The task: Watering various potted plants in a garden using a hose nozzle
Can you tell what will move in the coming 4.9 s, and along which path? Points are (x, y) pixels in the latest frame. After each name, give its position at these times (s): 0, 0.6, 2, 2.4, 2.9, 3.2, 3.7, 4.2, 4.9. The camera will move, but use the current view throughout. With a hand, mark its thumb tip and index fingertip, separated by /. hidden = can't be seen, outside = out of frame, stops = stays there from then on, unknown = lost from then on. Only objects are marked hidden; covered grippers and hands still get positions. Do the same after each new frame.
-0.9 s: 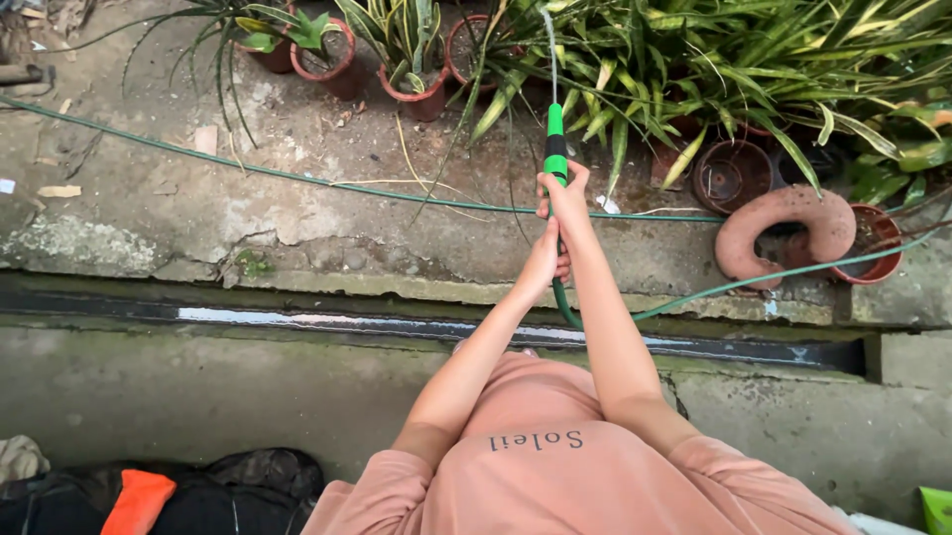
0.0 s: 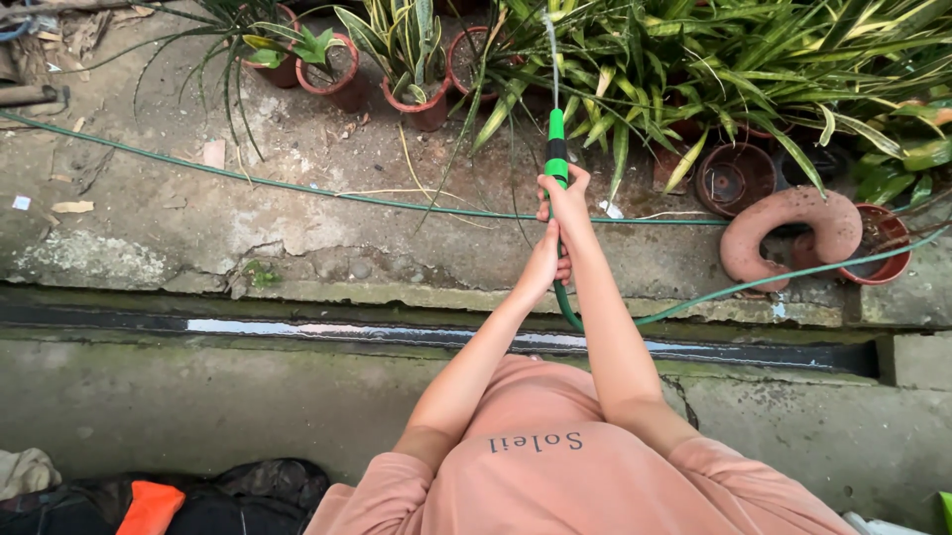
green garden hose with spray nozzle: (556, 158) (557, 156) (534, 157) (534, 157) (536, 153) (536, 152) (537, 149) (541, 149) (546, 163)
left hand: (554, 219)/(567, 248) (552, 216)/(564, 247) (532, 217)/(547, 247) (532, 214)/(546, 246) (535, 212)/(549, 243) (535, 208)/(549, 241) (537, 207)/(549, 238) (538, 205)/(552, 237) (543, 215)/(554, 246)
right hand: (540, 176)/(567, 168) (539, 173)/(568, 166) (518, 174)/(547, 168) (518, 173)/(546, 167) (520, 170)/(547, 165) (521, 168)/(548, 163) (523, 165)/(550, 160) (524, 165)/(551, 160) (530, 177)/(555, 175)

